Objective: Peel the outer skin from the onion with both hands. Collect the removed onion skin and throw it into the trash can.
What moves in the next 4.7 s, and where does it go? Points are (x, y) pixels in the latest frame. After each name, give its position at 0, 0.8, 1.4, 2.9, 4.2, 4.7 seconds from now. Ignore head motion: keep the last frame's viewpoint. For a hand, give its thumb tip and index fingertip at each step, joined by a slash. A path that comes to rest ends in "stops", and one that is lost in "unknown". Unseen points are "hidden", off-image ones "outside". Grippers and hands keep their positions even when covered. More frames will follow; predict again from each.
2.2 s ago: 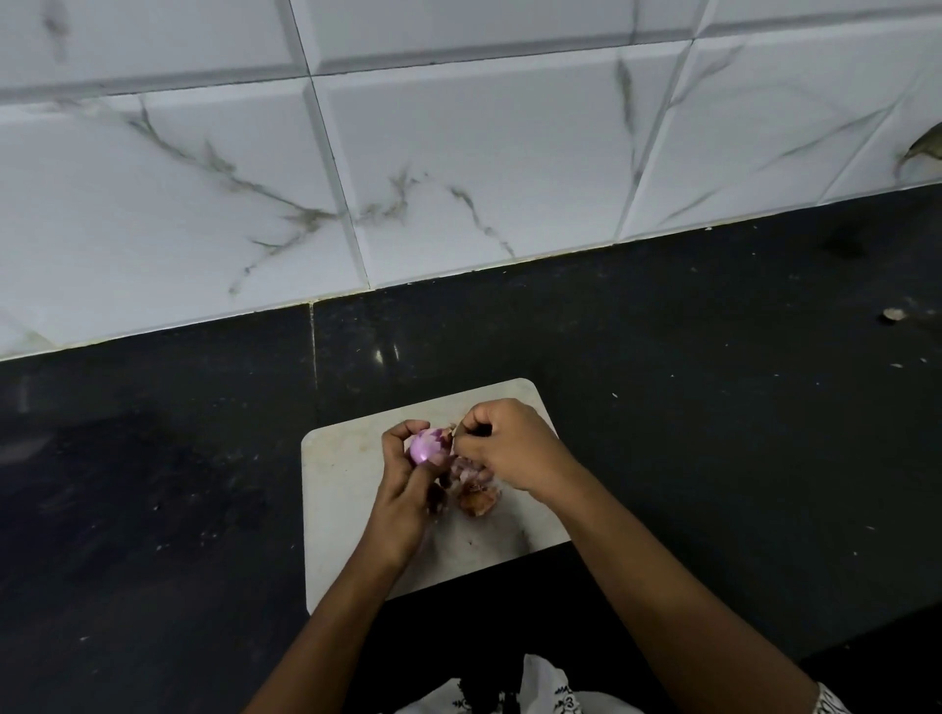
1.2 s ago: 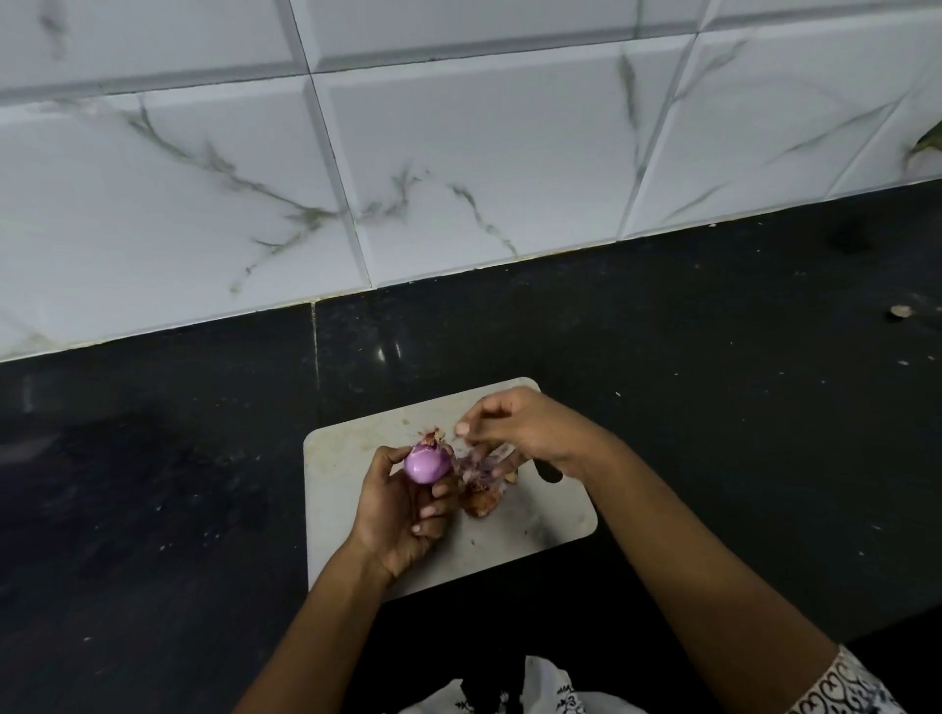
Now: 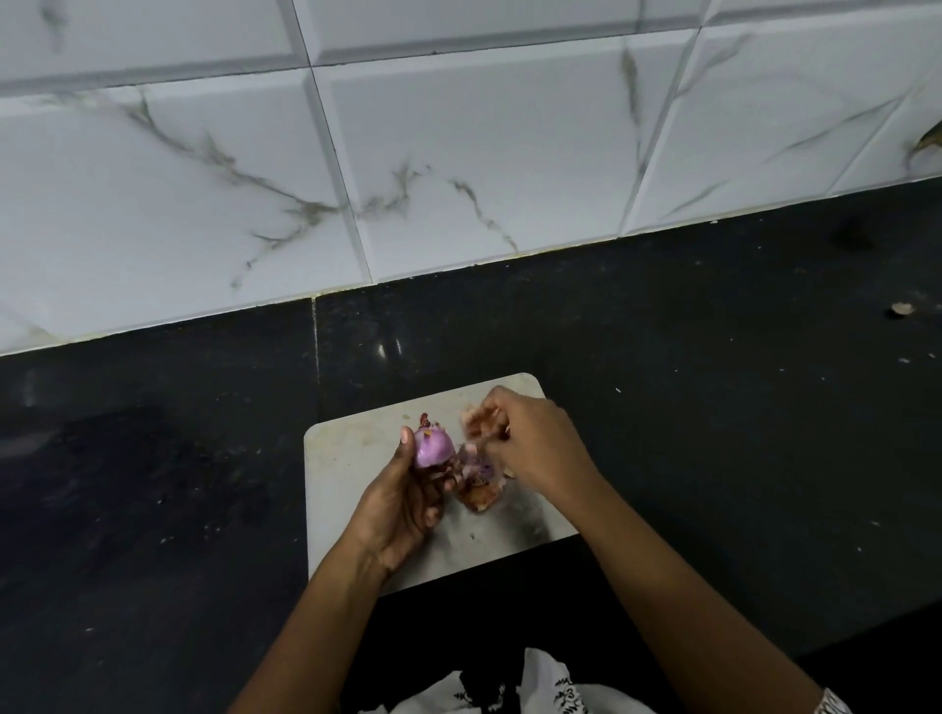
small red onion: (431, 446) (427, 441) (432, 454) (443, 456) (587, 414) (591, 414)
left hand: (414, 429)/(455, 439) (408, 415)/(450, 428) (413, 425)/(458, 438) (416, 434)/(474, 445) (401, 481)/(406, 468) (385, 466)/(390, 442)
right hand: (473, 438)/(477, 415) (462, 456)/(461, 445) (415, 461)/(418, 427) (465, 393)/(453, 417) (573, 430)/(588, 395) (591, 426)/(575, 401)

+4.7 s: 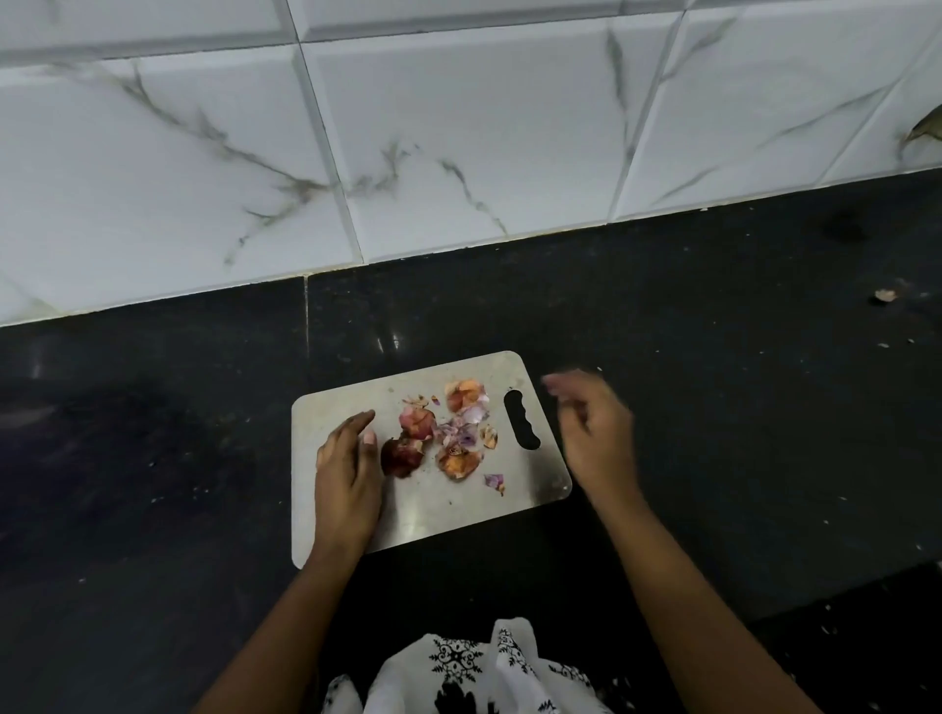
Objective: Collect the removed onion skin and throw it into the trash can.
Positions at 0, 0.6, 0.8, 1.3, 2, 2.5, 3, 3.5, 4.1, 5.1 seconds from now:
bunch of onion skins: (446, 434) (443, 453) (433, 449) (408, 439) (353, 447) (317, 452) (322, 461) (326, 459) (325, 462) (396, 461)
left hand: (366, 430)/(372, 410) (406, 426)/(420, 411) (426, 412)/(442, 400) (399, 410)/(417, 388) unknown
right hand: (564, 395)/(550, 371) (475, 421)/(470, 402) (448, 411)/(440, 401) (404, 400)/(395, 400) (359, 383)/(373, 340) (459, 570)/(438, 512) (453, 396)/(432, 386) (485, 421)/(465, 402) (447, 457)/(421, 438) (403, 416)/(383, 422)

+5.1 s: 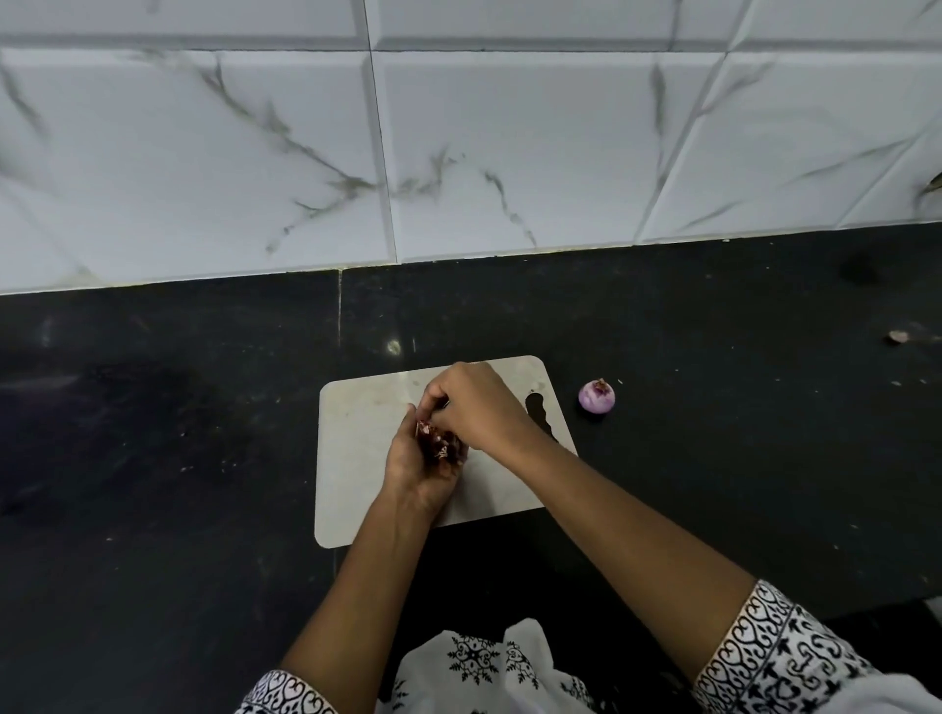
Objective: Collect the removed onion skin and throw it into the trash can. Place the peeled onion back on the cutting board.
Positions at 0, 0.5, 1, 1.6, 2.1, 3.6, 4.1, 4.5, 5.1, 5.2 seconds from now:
bunch of onion skins: (439, 443) (399, 438) (363, 460) (393, 495) (731, 664) hidden hidden hidden hidden hidden
left hand: (421, 404)/(450, 402) (387, 402)/(398, 410) (346, 425)/(355, 431) (380, 457)/(385, 470) (701, 592)/(740, 611) unknown
right hand: (437, 406)/(418, 410) (510, 434)/(508, 403) (434, 445)/(429, 406) (526, 461)/(519, 499) (779, 640)/(748, 627) unknown

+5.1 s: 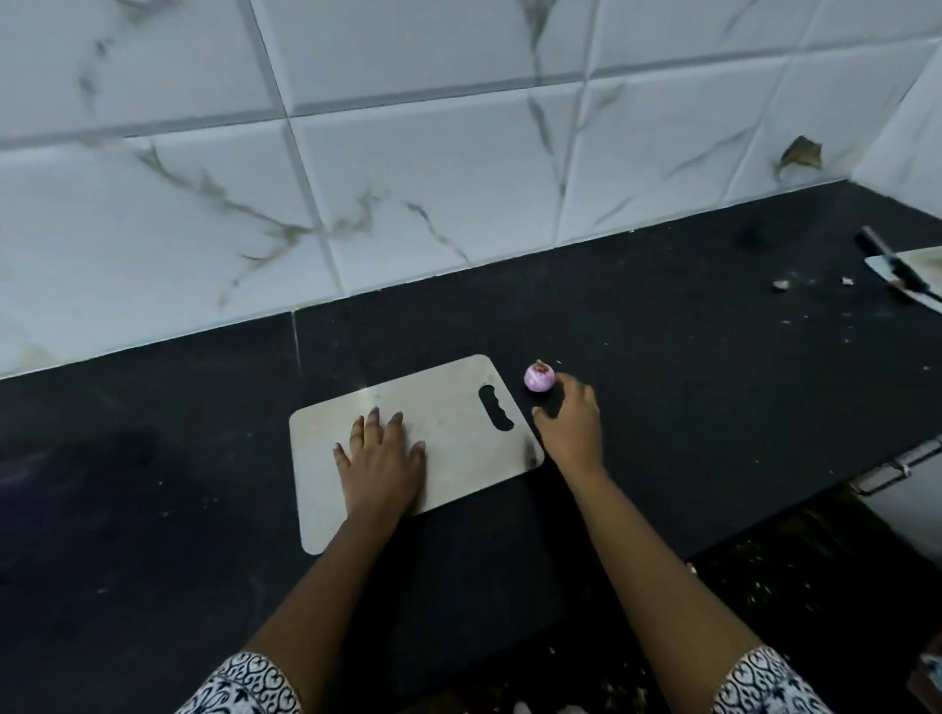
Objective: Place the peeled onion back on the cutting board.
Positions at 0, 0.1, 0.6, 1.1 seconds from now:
small red onion: (539, 378) (539, 378) (521, 376) (411, 432)
left hand: (418, 439)/(395, 411) (407, 438)/(382, 413) (403, 439)/(377, 411) (375, 441)/(360, 419)
right hand: (537, 412)/(555, 380) (536, 408)/(555, 375) (510, 386)/(522, 362) (398, 449)/(410, 414)

